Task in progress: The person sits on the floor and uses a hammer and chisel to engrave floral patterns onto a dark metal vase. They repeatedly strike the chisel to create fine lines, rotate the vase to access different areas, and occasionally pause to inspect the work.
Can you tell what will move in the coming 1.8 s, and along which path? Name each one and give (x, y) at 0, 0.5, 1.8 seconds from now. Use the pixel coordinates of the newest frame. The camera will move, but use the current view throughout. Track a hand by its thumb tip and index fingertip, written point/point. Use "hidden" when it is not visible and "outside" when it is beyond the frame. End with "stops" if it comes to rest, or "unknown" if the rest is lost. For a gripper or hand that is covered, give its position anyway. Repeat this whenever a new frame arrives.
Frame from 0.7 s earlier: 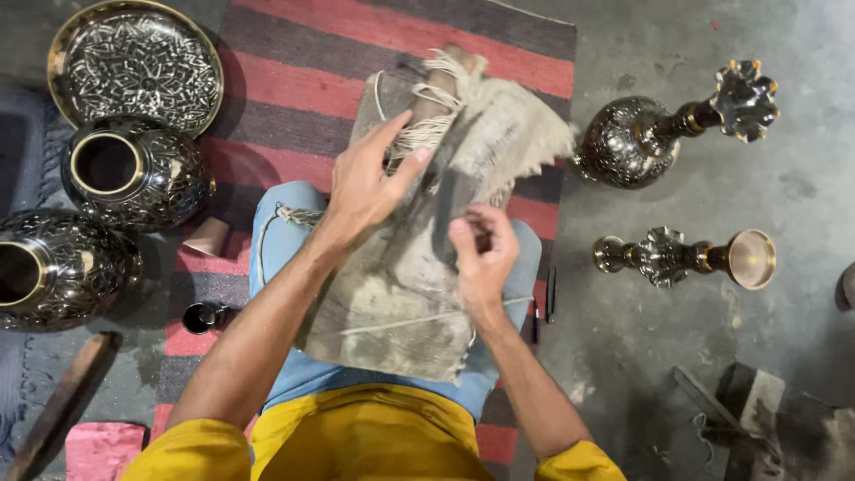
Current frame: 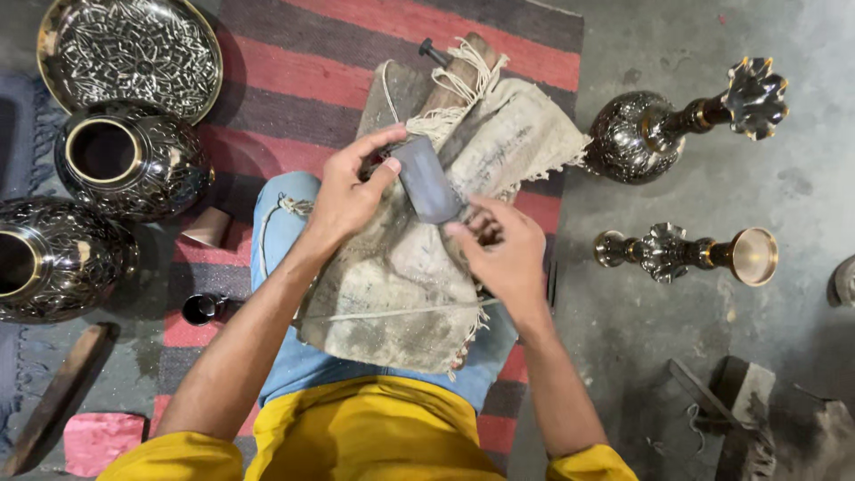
left hand: (408, 150)/(414, 115) (407, 163)/(411, 122) (398, 455)/(402, 428)
right hand: (446, 219)/(468, 189) (425, 231)/(459, 196) (451, 395)/(373, 369)

